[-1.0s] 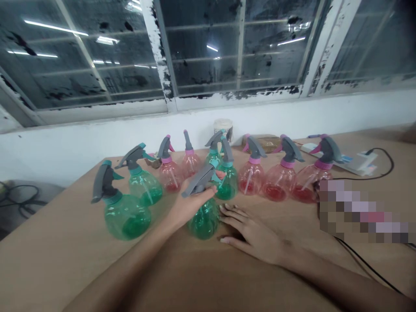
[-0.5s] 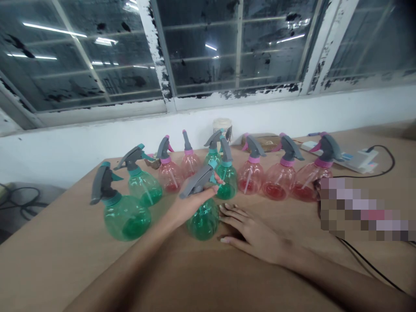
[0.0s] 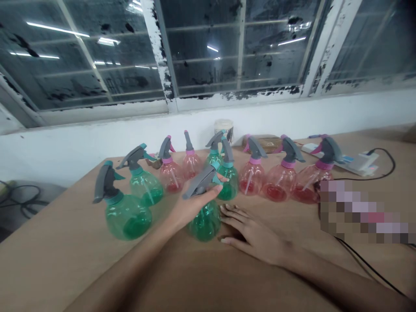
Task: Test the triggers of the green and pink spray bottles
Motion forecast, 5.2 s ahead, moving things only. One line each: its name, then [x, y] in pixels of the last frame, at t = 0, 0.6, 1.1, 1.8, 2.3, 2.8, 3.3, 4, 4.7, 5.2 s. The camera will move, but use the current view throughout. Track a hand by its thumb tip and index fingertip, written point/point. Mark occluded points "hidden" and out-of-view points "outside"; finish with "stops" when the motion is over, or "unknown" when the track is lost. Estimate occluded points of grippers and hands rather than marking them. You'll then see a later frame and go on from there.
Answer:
green spray bottle: [205, 212] [204, 213] [205, 212] [206, 211] [186, 195] [180, 186] [178, 184] [178, 184] [172, 186] [180, 179]
green spray bottle: [228, 176] [228, 176] [228, 176] [228, 176] [228, 176] [228, 176] [228, 174] [210, 201] [184, 241] [181, 244]
left hand: [223, 185]/[226, 179] [219, 188]/[225, 176] [218, 187]/[223, 182] [222, 183]/[226, 176] [199, 177]/[191, 167] [188, 182]/[169, 166] [237, 166]/[216, 151] [217, 182]/[215, 184] [189, 219]/[192, 221] [188, 220]/[193, 222]
right hand: [225, 244]/[219, 218] [225, 244]/[218, 218] [225, 244]/[218, 218] [225, 244]/[218, 218] [225, 243]/[218, 217] [226, 242]/[219, 217] [225, 242]/[219, 217] [228, 229]/[224, 229] [189, 215]/[196, 190] [187, 198]/[190, 178]

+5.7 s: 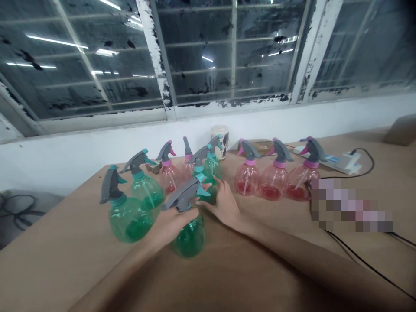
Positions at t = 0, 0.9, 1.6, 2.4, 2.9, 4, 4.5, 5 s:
green spray bottle: [188, 226] hidden [194, 214] [197, 219] [202, 218] [211, 235] [208, 233] [210, 232]
right hand: [201, 202]/[213, 178] [217, 216]/[217, 203] stops

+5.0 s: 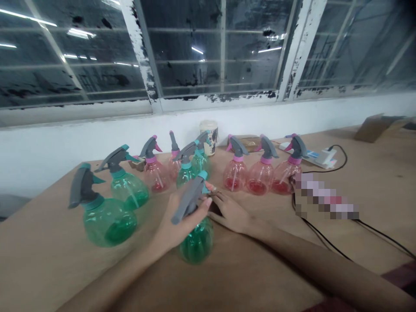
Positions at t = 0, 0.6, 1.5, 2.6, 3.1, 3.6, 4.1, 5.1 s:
left hand: [209, 200]/[211, 187] [213, 204]/[215, 189] [210, 201]/[210, 195] [211, 203]/[213, 190] unknown

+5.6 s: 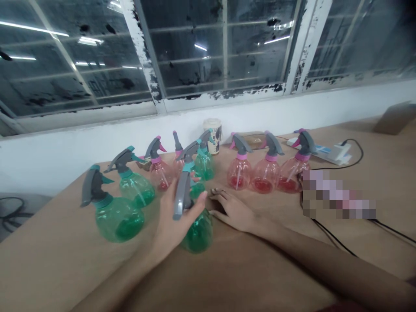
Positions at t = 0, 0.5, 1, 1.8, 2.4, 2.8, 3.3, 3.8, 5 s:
green spray bottle: [194, 223] [168, 193] stops
pink spray bottle: [240, 168] [240, 168] [240, 167] [232, 197] [213, 222] [213, 225] [213, 224] [215, 224] [217, 219]
left hand: [202, 195]/[193, 179] [172, 166]/[154, 157] [172, 176]/[137, 154] [224, 202]/[210, 177] [223, 196]/[219, 179] [219, 201]/[222, 182] [221, 200]/[222, 186] [222, 200]/[223, 185] [224, 196]/[223, 176]
right hand: [211, 213]/[210, 199] [218, 199]/[216, 195] [242, 152]/[246, 140] [229, 195]/[230, 165] [229, 209]/[226, 207] [225, 200]/[223, 200] [221, 202]/[220, 200] [221, 199]/[223, 188] [223, 199]/[223, 188]

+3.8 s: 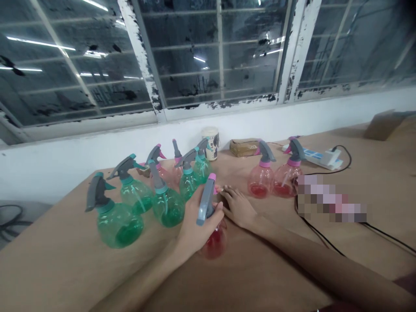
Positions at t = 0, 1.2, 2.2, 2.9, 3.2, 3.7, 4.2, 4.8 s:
left hand: [218, 204]/[219, 190] [221, 201]/[220, 182] [221, 203]/[223, 186] [222, 200]/[223, 187] [222, 201]/[223, 185] [222, 200]/[223, 185] [221, 200]/[222, 192] [221, 198]/[220, 184]

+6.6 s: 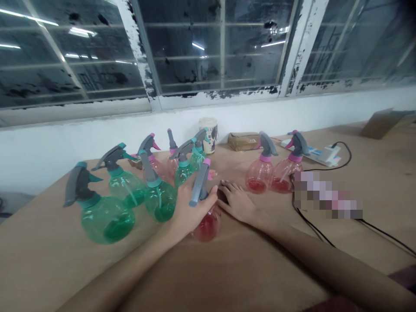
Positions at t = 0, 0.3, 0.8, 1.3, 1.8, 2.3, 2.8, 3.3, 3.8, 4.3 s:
pink spray bottle: [205, 215] [206, 215] [206, 215] [205, 217] [214, 187] [217, 172] stops
pink spray bottle: [260, 170] [260, 170] [260, 170] [260, 170] [260, 170] [260, 170] [265, 167] [250, 184] [209, 226] [206, 221]
left hand: [213, 187]/[214, 176] [213, 188]/[215, 174] [214, 189]/[216, 175] [214, 188]/[213, 190] [224, 163]/[211, 148] [227, 150]/[205, 132] [276, 162]/[249, 142] [262, 172]/[261, 171] [219, 204]/[219, 201] [215, 197]/[203, 177]
right hand: [215, 200]/[219, 188] [216, 200]/[219, 188] [216, 200]/[219, 188] [215, 200]/[218, 188] [227, 195]/[221, 188] [243, 230]/[236, 213] [247, 233]/[238, 217] [248, 235]/[238, 221] [254, 232]/[244, 225] [238, 210]/[231, 207]

